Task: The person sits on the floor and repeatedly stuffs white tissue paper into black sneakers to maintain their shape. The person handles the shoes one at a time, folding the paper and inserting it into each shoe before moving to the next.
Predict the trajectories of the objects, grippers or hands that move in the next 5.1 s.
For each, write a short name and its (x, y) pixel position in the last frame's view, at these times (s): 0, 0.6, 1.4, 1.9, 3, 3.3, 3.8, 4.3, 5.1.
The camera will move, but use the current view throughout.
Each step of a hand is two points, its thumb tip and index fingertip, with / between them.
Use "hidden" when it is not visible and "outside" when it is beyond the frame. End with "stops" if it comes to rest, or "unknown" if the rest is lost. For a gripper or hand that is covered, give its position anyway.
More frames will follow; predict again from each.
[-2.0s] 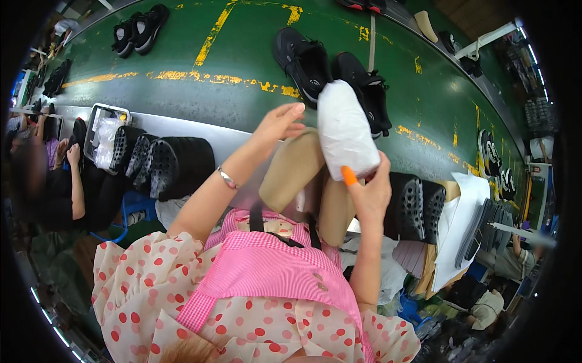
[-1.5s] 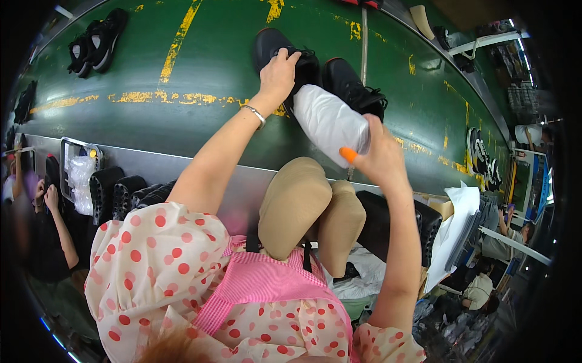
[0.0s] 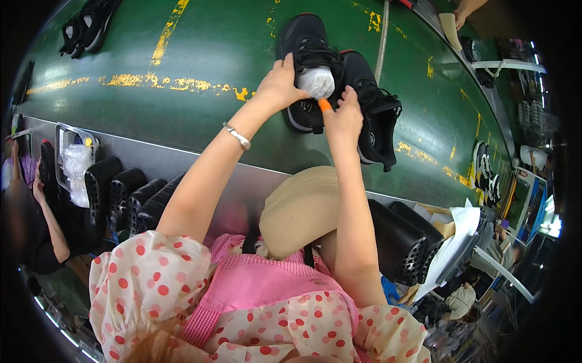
black sneaker: (307, 71) (302, 70) (300, 71) (298, 71) (279, 71) (275, 81) (273, 70) (269, 62) (269, 62)
white tissue-wrapped shoe stuffing: (316, 82) (312, 77) (297, 74) (298, 73) (274, 83) (267, 86) hidden hidden hidden
left hand: (305, 92)/(286, 55) (297, 79)/(287, 70) (289, 77)/(278, 58) (298, 81)/(279, 50) (257, 77)/(256, 66) (255, 90)/(250, 82) (267, 77)/(277, 83) (273, 87)/(277, 84) (278, 79)/(282, 77)
right hand: (321, 101)/(345, 86) (316, 95)/(334, 89) (311, 95)/(320, 90) (302, 87)/(324, 76) (307, 110)/(309, 108) (282, 116)/(296, 115) (274, 80)/(282, 74) (263, 100)/(264, 100) (263, 91)/(263, 88)

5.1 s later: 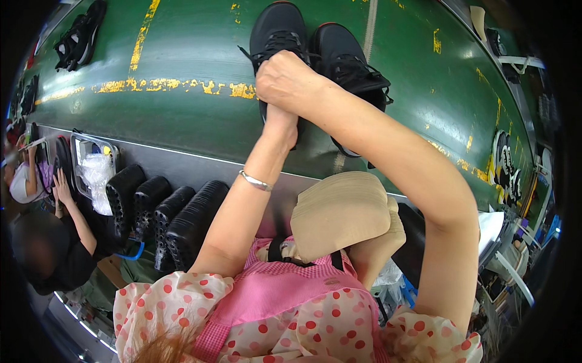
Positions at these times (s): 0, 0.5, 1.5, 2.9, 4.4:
black sneaker: (278, 56) (266, 63) (277, 65) (235, 47) (235, 47)
white tissue-wrapped shoe stuffing: hidden (271, 79) hidden (232, 44) (232, 44)
tan cardboard shoe form: hidden hidden hidden (381, 251) (414, 289)
left hand: (290, 75)/(295, 72) (267, 68)/(276, 76) (282, 77)/(283, 79) (368, 242)/(361, 211) (416, 284)/(417, 273)
right hand: (274, 89)/(274, 85) (291, 88)/(302, 76) (299, 94)/(305, 90) (383, 236)/(403, 225) (453, 290)/(461, 275)

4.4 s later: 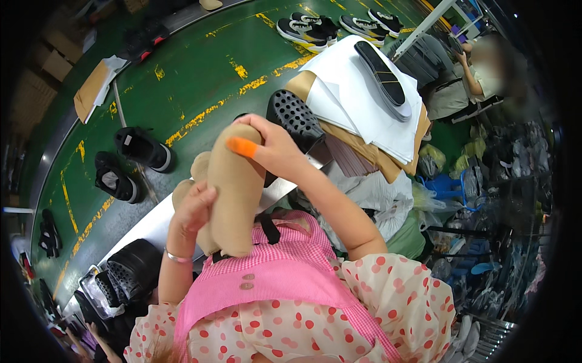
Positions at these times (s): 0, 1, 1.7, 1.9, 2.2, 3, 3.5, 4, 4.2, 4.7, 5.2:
tan cardboard shoe form: (235, 189) (236, 169) (267, 178) (259, 202) (205, 239) (199, 250) (196, 256) (201, 265) hidden hidden hidden
white tissue paper sheet: (364, 95) (348, 91) (373, 34) (219, 158) (158, 180) (153, 197) (154, 208) (138, 201) (148, 201) (150, 207) (152, 209)
left hand: (208, 185)/(225, 177) (219, 170)/(230, 163) (261, 166)/(271, 169) (246, 158)/(254, 155) (152, 183)/(159, 161) (150, 227)/(154, 202) (134, 221)/(135, 194) (149, 225)/(152, 198) (147, 224)/(150, 199) (141, 229)/(144, 208) (110, 217)/(113, 198)
right hand: (237, 142)/(236, 126) (371, 71)/(365, 72) (361, 13)/outside (168, 108)/(167, 91) (222, 247)/(212, 236) (143, 130)/(150, 121) (147, 183)/(121, 176) (122, 187)/(117, 161) (138, 185)/(140, 169) (146, 197)/(148, 168) (146, 203)/(151, 170)

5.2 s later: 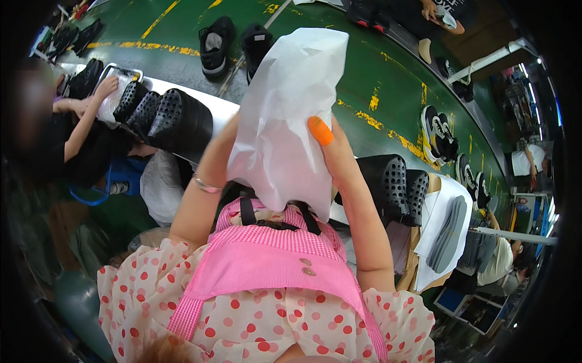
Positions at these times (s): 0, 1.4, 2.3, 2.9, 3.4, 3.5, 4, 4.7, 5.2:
white tissue paper sheet: (287, 123) (307, 121) (317, 135) (311, 125) (317, 129) (316, 129) (298, 88) (304, 92) (368, 102)
left hand: (260, 82)/(280, 78) (297, 85)/(299, 84) (332, 121)/(310, 108) (304, 75)/(313, 81) (278, 76)/(345, 92) (270, 70)/(332, 86) (274, 65)/(299, 66) (264, 83)/(310, 74) (350, 120)/(312, 79)
right hand: (305, 119)/(314, 102) (341, 102)/(323, 103) (365, 92)/(361, 80) (343, 128)/(322, 121) (348, 122)/(320, 115) (365, 126)/(327, 118) (324, 138)/(347, 113) (332, 149)/(339, 136) (420, 140)/(401, 122)

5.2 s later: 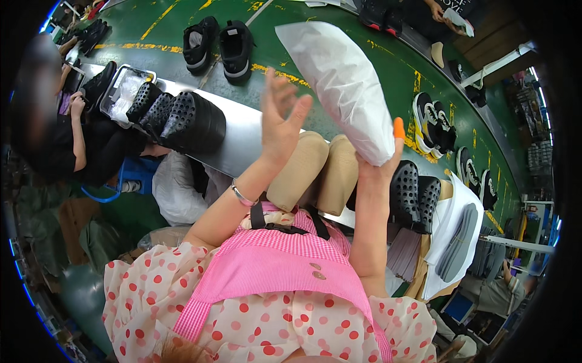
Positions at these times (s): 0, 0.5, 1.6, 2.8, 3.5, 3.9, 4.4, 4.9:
black sneaker: (236, 50) (236, 50) (236, 50) (333, 65) (339, 71) (337, 72) (336, 73) (336, 77)
white tissue paper sheet: (341, 89) (339, 114) (317, 116) (360, 115) (346, 94) (338, 78) (337, 80) (336, 84)
left hand: (309, 98)/(279, 68) (263, 51)/(282, 74) (271, 61)/(278, 78) (325, 108)/(323, 105) (331, 73)/(335, 64) (329, 71)/(332, 64) (327, 71)/(332, 63) (328, 93)/(322, 79)
right hand: (399, 121)/(378, 105) (405, 127)/(391, 133) (332, 170)/(361, 130) (354, 139)/(379, 143) (349, 102)/(373, 107) (333, 87)/(352, 85) (328, 86)/(347, 84) (337, 94)/(353, 88)

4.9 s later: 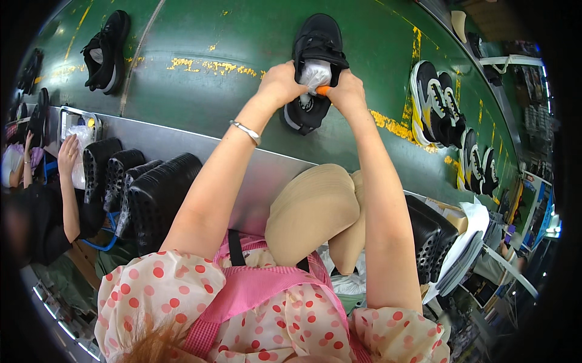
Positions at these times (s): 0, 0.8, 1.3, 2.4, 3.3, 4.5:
black sneaker: (316, 73) (316, 61) (316, 60) (319, 63) (319, 63) (257, 46)
white tissue paper sheet: (316, 75) (310, 71) (308, 71) (317, 65) (323, 79) (255, 39)
left hand: (305, 92)/(293, 68) (322, 65)/(320, 74) (322, 63)/(323, 77) (308, 76)/(293, 66) (313, 90)/(296, 79) (231, 50)/(225, 48)
right hand: (318, 91)/(339, 77) (315, 89)/(338, 73) (316, 89)/(336, 74) (323, 78)/(334, 78) (343, 69)/(329, 64) (374, 144)/(372, 123)

